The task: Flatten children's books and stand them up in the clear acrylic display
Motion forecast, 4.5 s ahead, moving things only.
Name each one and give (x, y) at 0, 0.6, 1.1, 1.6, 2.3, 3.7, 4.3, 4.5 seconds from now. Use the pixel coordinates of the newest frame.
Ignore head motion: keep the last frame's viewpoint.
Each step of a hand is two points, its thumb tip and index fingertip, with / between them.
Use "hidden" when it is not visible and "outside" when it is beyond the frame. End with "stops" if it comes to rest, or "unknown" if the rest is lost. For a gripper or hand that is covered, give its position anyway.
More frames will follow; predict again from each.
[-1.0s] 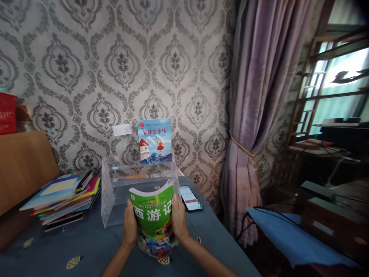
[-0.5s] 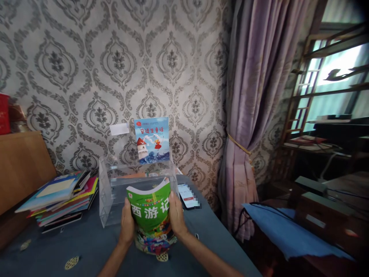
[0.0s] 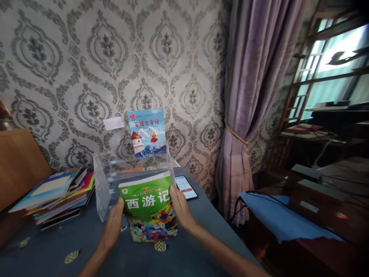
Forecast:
green Journey to the West book: (150, 211) (151, 210) (154, 197) (150, 139) (150, 143) (153, 149) stops
left hand: (123, 197)/(126, 203) (128, 195)/(134, 200) (129, 179)/(136, 182) (126, 128)/(135, 129) (127, 129)/(133, 132) (136, 145)/(136, 150) (136, 145)/(133, 144) (136, 145)/(133, 144)
right hand: (171, 187)/(163, 194) (169, 192)/(170, 204) (167, 174)/(165, 182) unknown

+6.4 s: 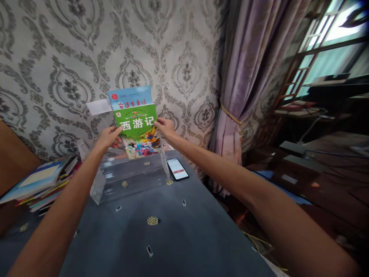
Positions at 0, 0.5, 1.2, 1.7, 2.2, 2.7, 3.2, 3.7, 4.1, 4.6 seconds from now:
blue book with carp cover: (36, 180) (36, 180) (36, 180) (36, 180) (36, 180) (36, 177) (29, 195) (30, 268) (101, 256) (120, 229)
left hand: (122, 127)/(122, 130) (124, 128)/(123, 131) (122, 133)/(117, 133) (134, 177)/(143, 175) (70, 194)/(81, 178) (42, 187)/(48, 181) (25, 221)/(36, 213) outside outside (95, 260)/(112, 242)
right hand: (154, 122)/(150, 118) (156, 123)/(155, 117) (158, 131)/(156, 126) (155, 152)/(154, 149) (142, 177)/(142, 173) (145, 194)/(146, 193) (146, 197)/(146, 196) (146, 198)/(146, 197) (148, 196)/(146, 195) (160, 201)/(156, 201)

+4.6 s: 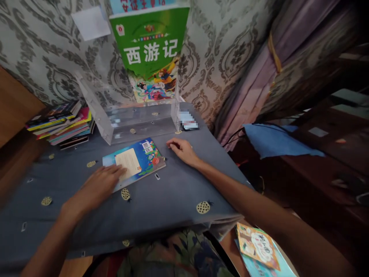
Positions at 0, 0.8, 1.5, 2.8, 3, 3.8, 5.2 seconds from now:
left hand: (116, 179)/(128, 170) (150, 168)/(151, 158) (147, 163)/(151, 160) (151, 169)/(152, 159) stops
right hand: (170, 145)/(165, 145) (170, 152)/(164, 155) (171, 165)/(163, 167) (174, 161)/(163, 161) (175, 160)/(164, 162) (175, 161)/(166, 165) (174, 162)/(166, 167)

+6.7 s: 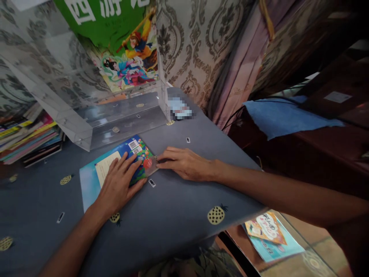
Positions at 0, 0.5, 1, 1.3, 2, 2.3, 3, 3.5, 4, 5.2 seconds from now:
blue book with carp cover: (119, 172) (120, 173) (143, 221) (143, 224) (145, 230) (128, 226) (129, 167) (141, 173) (138, 173) (144, 171)
left hand: (144, 178)/(143, 162) (109, 166)/(107, 155) (123, 236)/(119, 223) (106, 261)/(116, 233) (106, 274)/(119, 243) (74, 257)/(93, 221) (108, 172)/(104, 150) (123, 166)/(118, 159) (175, 204)/(177, 188) (170, 199)/(178, 189)
right hand: (168, 164)/(156, 168) (164, 174)/(156, 171) (166, 178)/(152, 174) (168, 180)/(152, 175) (168, 189)/(150, 174) (163, 182)/(150, 175) (170, 182)/(184, 186) (165, 189)/(176, 191) (167, 193)/(174, 185) (150, 145)/(144, 137)

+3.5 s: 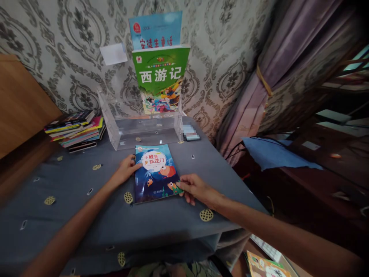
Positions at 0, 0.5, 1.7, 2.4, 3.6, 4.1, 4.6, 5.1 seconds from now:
left hand: (142, 164)/(139, 159) (177, 196)/(180, 186) (174, 194)/(181, 188) (157, 171)/(160, 166) (140, 157)/(142, 151) (140, 157)/(141, 151) (140, 157)/(141, 151) (146, 156)/(153, 151)
right hand: (172, 184)/(179, 189) (174, 184)/(178, 185) (164, 155)/(159, 148) (163, 157)/(160, 149) (143, 163)/(141, 155) (153, 159)/(151, 150) (164, 155)/(161, 147) (164, 156)/(160, 148)

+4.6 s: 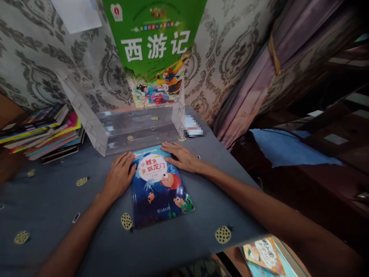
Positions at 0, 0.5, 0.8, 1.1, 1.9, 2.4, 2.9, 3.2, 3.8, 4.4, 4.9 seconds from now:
left hand: (135, 165)/(135, 156) (142, 163)/(150, 154) (155, 157)/(162, 149) (156, 156)/(163, 148) (162, 163)/(173, 159) (169, 179)/(182, 176) (177, 206)/(191, 204) (176, 213)/(192, 211) (181, 222)/(186, 216) (128, 253)/(150, 232) (128, 251)/(146, 237)
right hand: (164, 160)/(159, 149) (164, 160)/(158, 149) (164, 160)/(159, 148) (165, 158)/(161, 146) (171, 151)/(163, 145) (167, 156)/(162, 145) (167, 157)/(162, 146) (166, 161)/(162, 148) (184, 206)/(173, 182) (178, 243)/(167, 212) outside/(149, 232)

